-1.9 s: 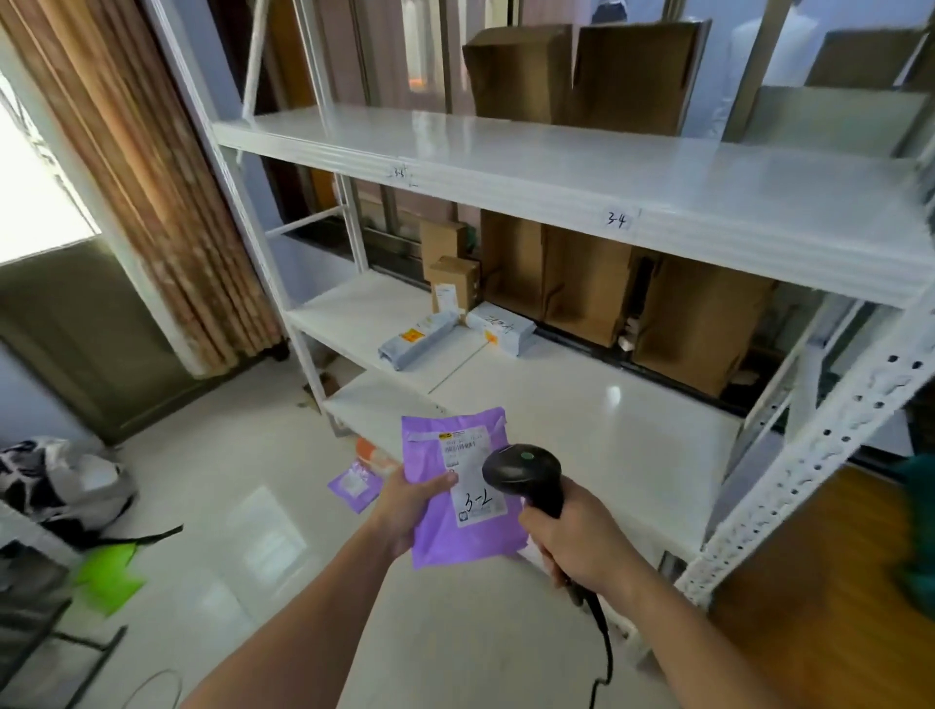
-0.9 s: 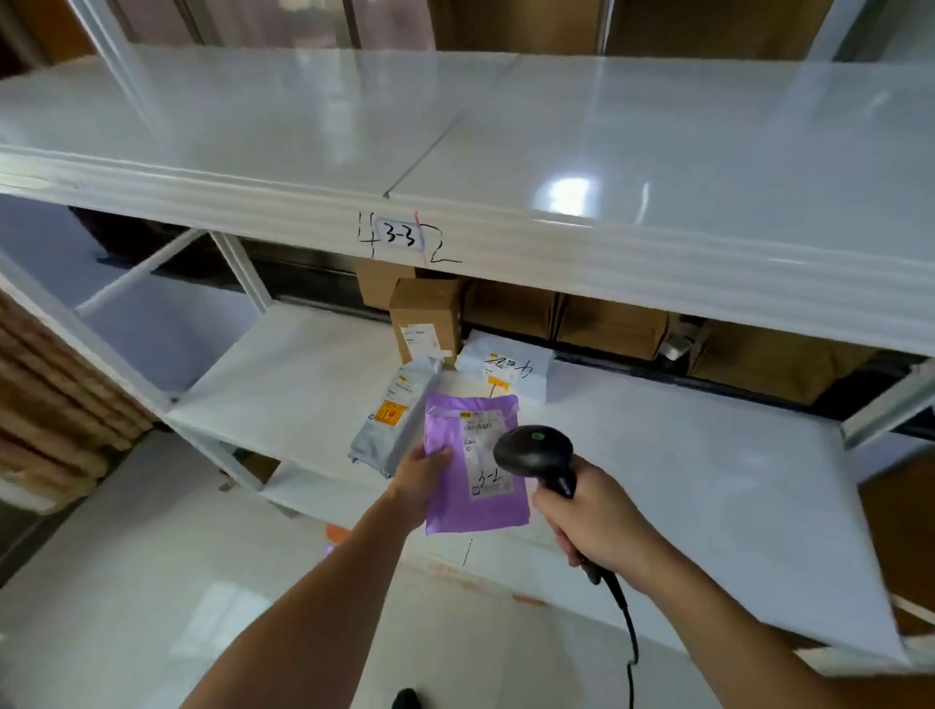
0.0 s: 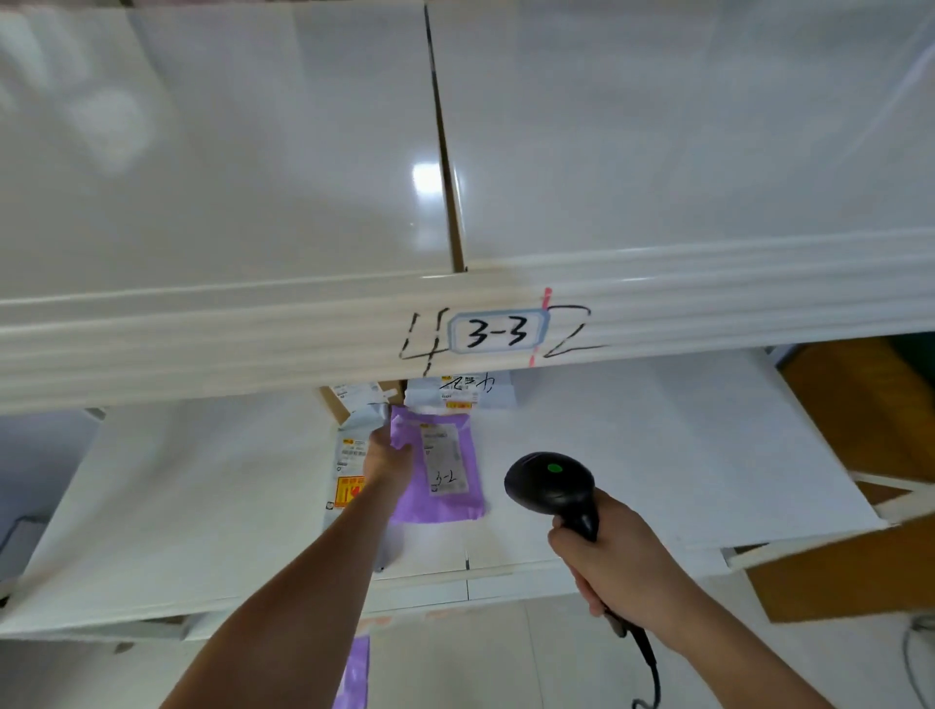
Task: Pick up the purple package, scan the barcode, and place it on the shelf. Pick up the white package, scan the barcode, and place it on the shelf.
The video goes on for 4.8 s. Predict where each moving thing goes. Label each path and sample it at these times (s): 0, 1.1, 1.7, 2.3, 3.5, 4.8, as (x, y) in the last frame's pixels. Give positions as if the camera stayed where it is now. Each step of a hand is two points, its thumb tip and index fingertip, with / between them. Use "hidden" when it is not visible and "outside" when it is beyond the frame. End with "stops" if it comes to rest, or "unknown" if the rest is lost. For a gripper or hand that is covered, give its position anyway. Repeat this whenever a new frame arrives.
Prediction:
black barcode scanner: (560, 494) outside outside outside outside outside
left hand: (401, 440)/(405, 437) outside outside outside outside outside
right hand: (564, 536)/(564, 535) outside outside outside outside outside

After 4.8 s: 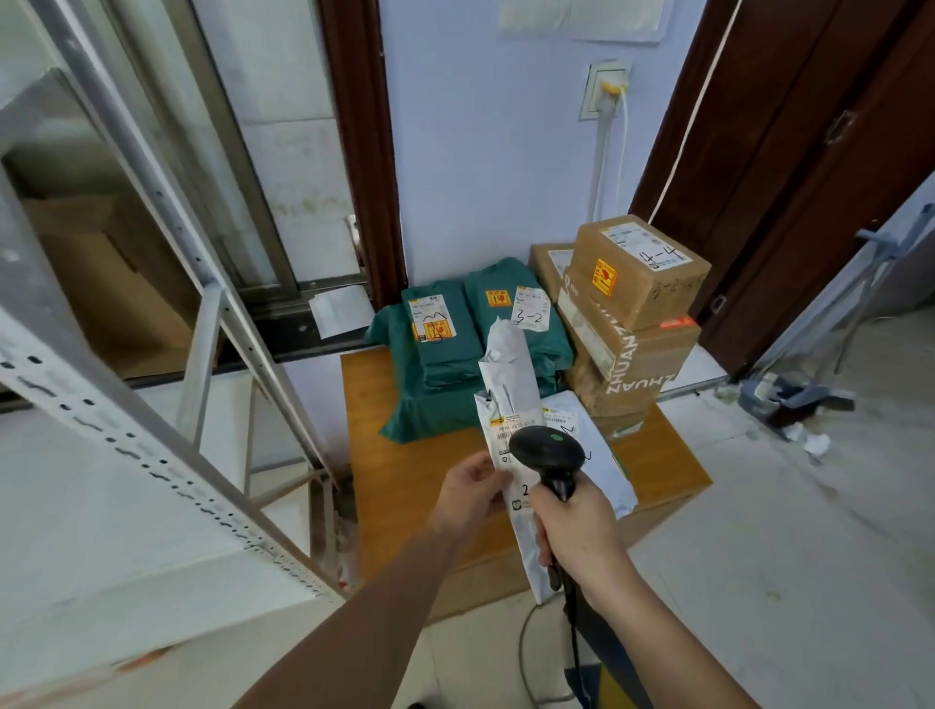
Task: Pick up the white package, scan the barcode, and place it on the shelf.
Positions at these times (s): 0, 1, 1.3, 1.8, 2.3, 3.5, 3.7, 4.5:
black barcode scanner: (551, 460) (425, 690) outside outside outside outside outside outside
long narrow white package: (514, 446) (349, 680) outside outside outside outside outside outside
left hand: (507, 482)/(514, 467) (382, 666)/(373, 639) outside outside outside outside outside outside
right hand: (537, 495)/(540, 507) outside outside outside outside outside outside outside

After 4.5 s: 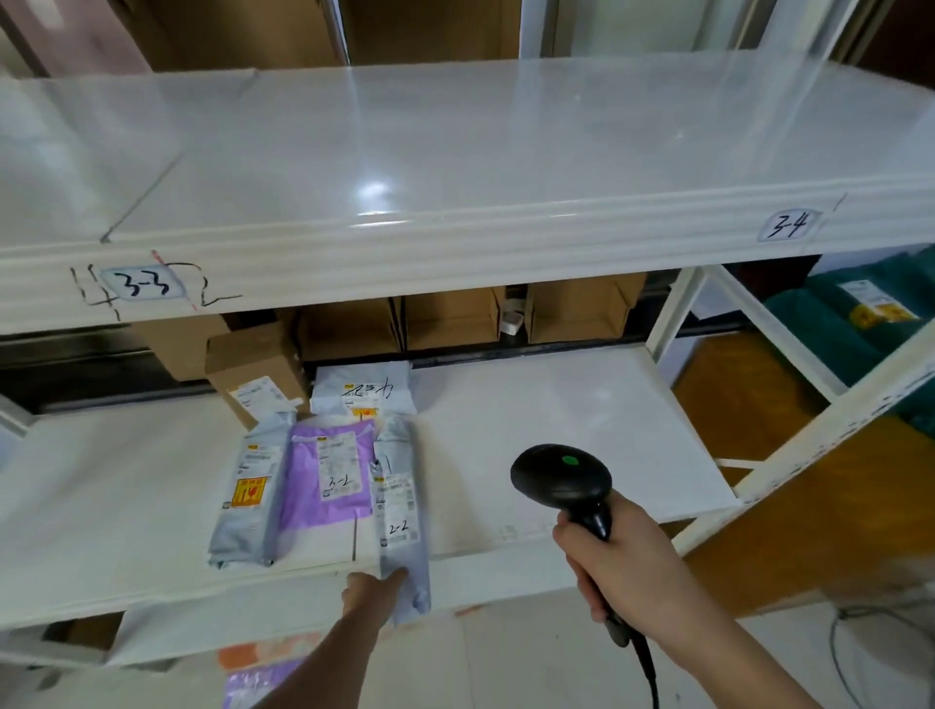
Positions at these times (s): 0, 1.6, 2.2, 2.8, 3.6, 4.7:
black barcode scanner: (570, 487) (478, 435) (578, 430) outside outside outside
long narrow white package: (399, 515) (447, 446) (451, 445) hidden hidden hidden
left hand: (417, 577)/(378, 603) (446, 470)/(448, 466) (470, 422)/(458, 389) outside outside outside
right hand: (563, 532)/(567, 535) (476, 467)/(470, 462) (572, 468)/(574, 469) outside outside outside

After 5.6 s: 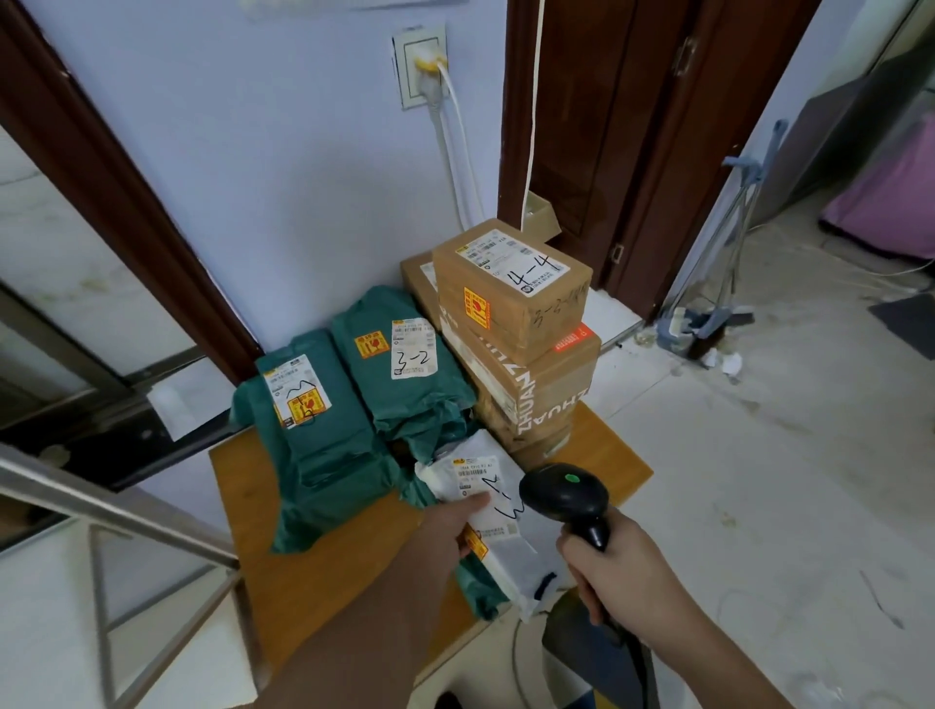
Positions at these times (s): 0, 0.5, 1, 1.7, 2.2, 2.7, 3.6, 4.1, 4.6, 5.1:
black barcode scanner: (571, 503) (533, 508) (544, 545) outside hidden hidden hidden hidden hidden hidden
wide white package: (497, 516) (488, 516) (496, 531) outside outside hidden hidden hidden hidden hidden
left hand: (496, 504)/(481, 509) (506, 521)/(485, 499) (515, 543)/(486, 509) (371, 703)/(354, 667) outside unknown
right hand: (567, 545)/(571, 551) (531, 554)/(541, 568) (541, 593)/(548, 605) outside unknown

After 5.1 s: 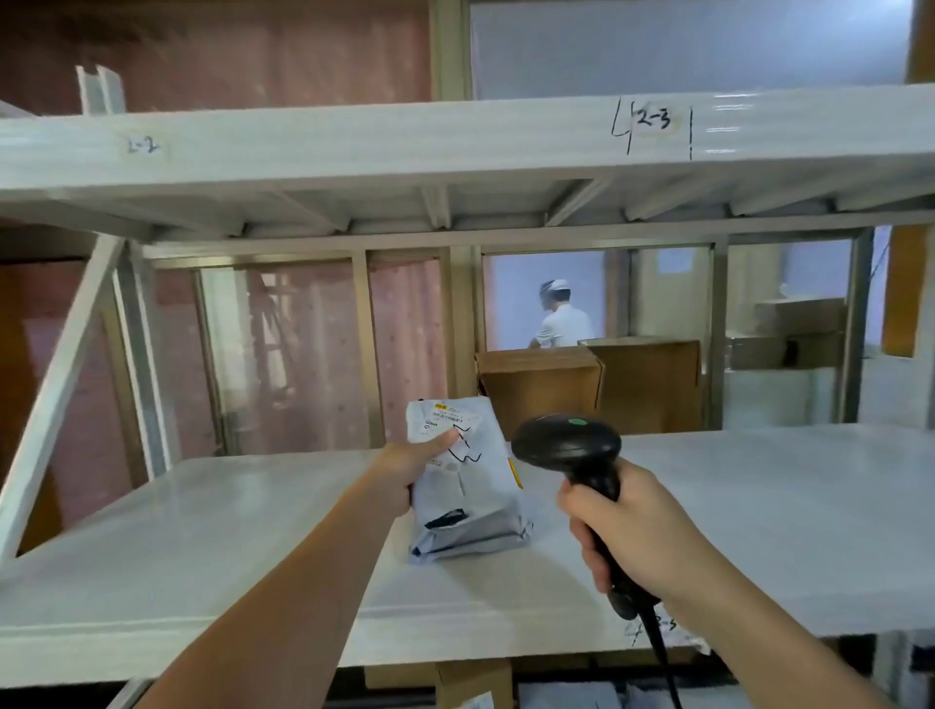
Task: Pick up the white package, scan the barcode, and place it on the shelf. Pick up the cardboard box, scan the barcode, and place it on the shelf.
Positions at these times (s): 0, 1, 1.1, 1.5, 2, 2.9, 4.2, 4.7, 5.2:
black barcode scanner: (574, 456) (548, 472) (555, 481) (806, 573) hidden hidden outside outside outside
left hand: (463, 440)/(455, 445) (475, 427)/(462, 416) (505, 435)/(485, 425) (694, 465)/(664, 438) outside outside outside outside outside
right hand: (567, 497)/(571, 506) (543, 514)/(549, 521) (549, 524)/(554, 532) (790, 638)/(799, 645) unknown

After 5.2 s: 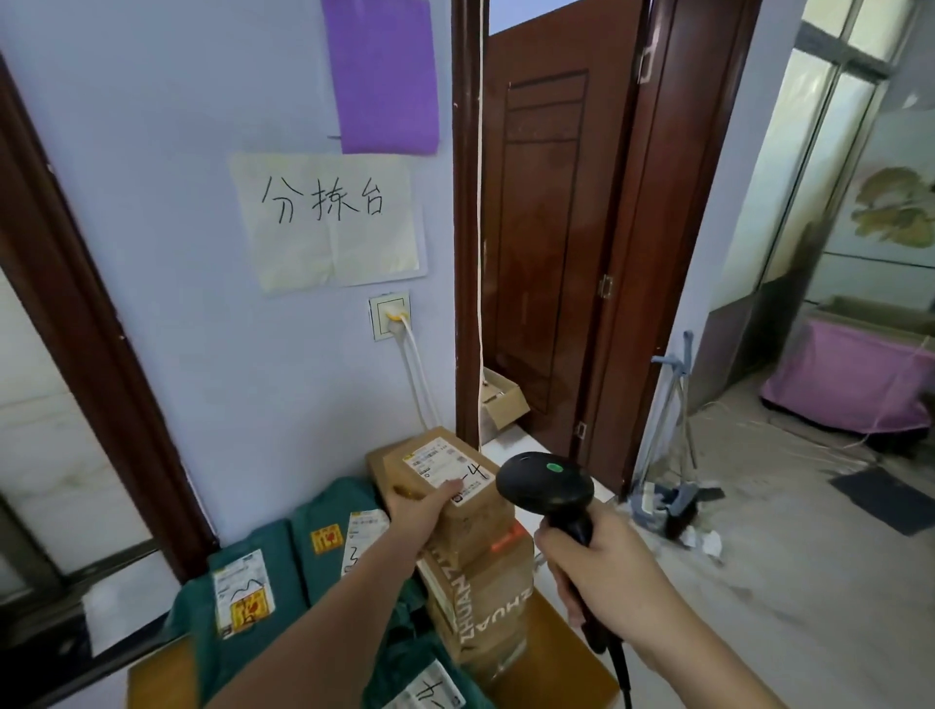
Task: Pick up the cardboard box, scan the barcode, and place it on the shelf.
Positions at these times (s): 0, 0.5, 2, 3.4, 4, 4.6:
black barcode scanner: (552, 493) (553, 495) (475, 498) outside hidden hidden
small cardboard box marked 4-4: (441, 485) (443, 477) (441, 489) outside hidden hidden
left hand: (462, 481)/(401, 491) (457, 472)/(398, 469) (458, 529)/(390, 447) outside unknown
right hand: (539, 537)/(541, 537) (538, 533)/(543, 540) (460, 543)/(470, 564) outside unknown

